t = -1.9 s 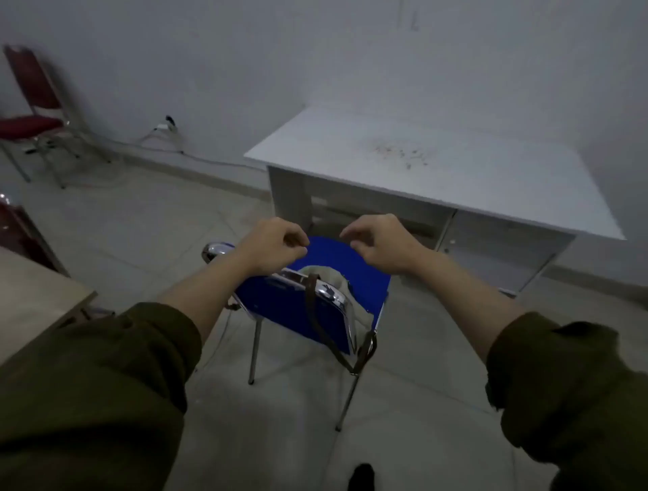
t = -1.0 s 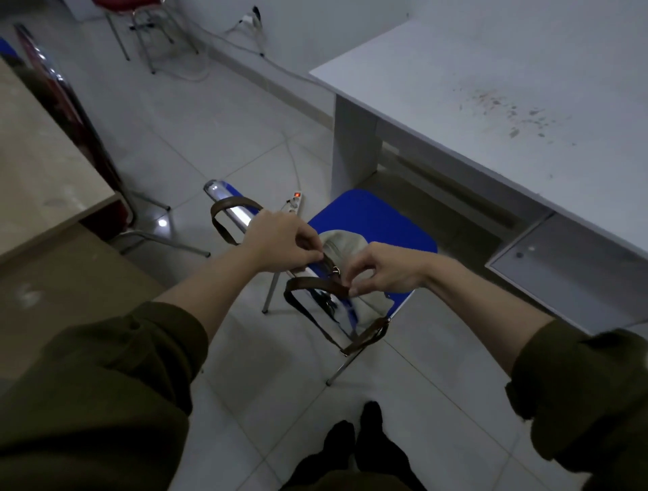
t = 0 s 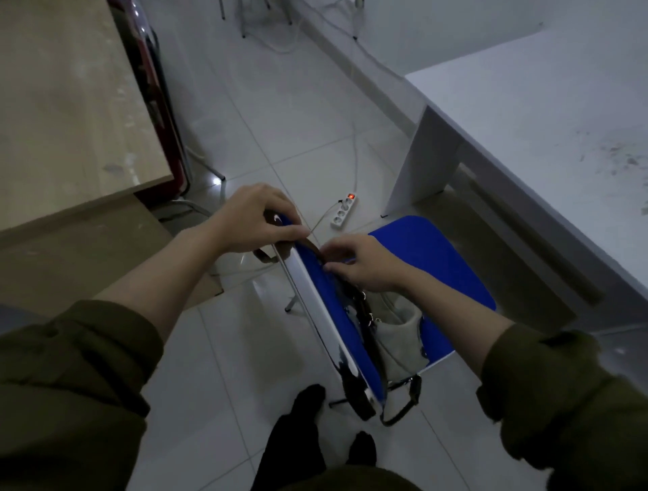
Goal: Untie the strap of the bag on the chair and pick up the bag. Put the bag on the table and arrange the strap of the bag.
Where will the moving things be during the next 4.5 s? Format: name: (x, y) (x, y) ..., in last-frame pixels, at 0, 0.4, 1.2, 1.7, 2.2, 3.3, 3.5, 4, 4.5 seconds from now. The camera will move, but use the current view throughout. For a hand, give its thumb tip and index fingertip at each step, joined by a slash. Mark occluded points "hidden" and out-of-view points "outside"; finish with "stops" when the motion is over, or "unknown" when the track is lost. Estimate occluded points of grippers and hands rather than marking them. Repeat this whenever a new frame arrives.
beige bag with brown straps: (390, 329) (359, 289) (379, 290) (404, 297) (407, 294) outside outside outside outside
left hand: (312, 230)/(304, 230) (289, 221)/(285, 220) (386, 241)/(375, 255) (415, 263)/(416, 272) (436, 260)/(438, 253) outside unknown
right hand: (324, 265)/(314, 254) (314, 225)/(307, 218) (396, 314)/(387, 300) (448, 301)/(445, 302) (440, 286)/(440, 286) outside outside unknown

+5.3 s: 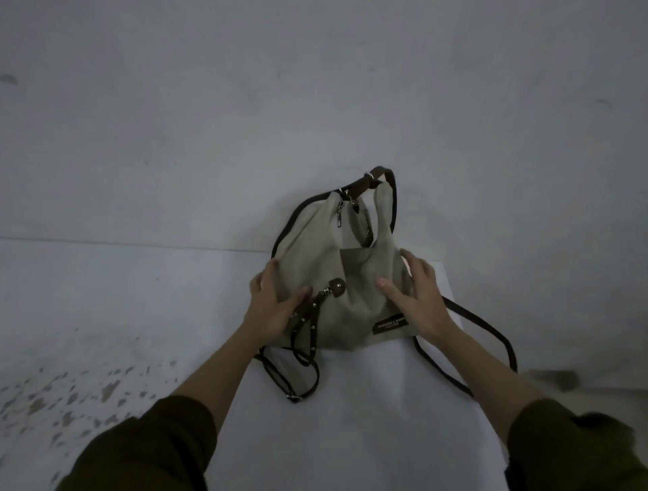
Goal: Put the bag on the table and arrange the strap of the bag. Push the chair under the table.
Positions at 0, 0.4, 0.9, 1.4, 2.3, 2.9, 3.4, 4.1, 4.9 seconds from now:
beige bag with brown straps: (342, 273) (372, 262) (390, 251) (389, 260) (402, 256) (379, 258) (377, 262) (361, 273) (361, 273)
left hand: (315, 286)/(282, 258) (335, 261)/(319, 254) (345, 253)/(339, 243) (325, 304)/(314, 285) (283, 371)/(286, 321) (374, 361)/(379, 346) (306, 369)/(311, 349) outside unknown
right hand: (373, 278)/(393, 250) (418, 252)/(425, 247) (439, 237)/(442, 234) (431, 270)/(444, 253) (357, 291)/(353, 289) (333, 280)/(327, 279) (340, 331)/(327, 305) outside unknown

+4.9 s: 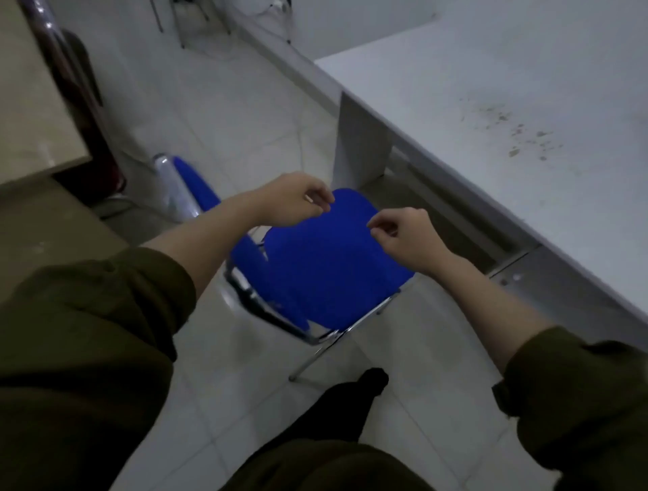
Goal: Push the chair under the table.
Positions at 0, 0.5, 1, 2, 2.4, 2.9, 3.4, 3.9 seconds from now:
blue chair with chrome frame: (304, 268) (304, 268) (212, 234) (237, 191) (294, 154) (370, 125) (372, 104) (379, 112)
left hand: (321, 207)/(333, 201) (222, 204)/(241, 195) (210, 179)/(220, 184) (208, 175)/(214, 169) (282, 141)/(286, 131) (359, 107)/(372, 96) (370, 80)/(375, 77) (370, 98)/(382, 87)
right hand: (375, 226)/(366, 227) (250, 244)/(246, 244) (195, 223)/(215, 218) (254, 248)/(248, 224) (315, 191)/(320, 169) (397, 152)/(407, 126) (399, 126)/(402, 106) (409, 131)/(420, 105)

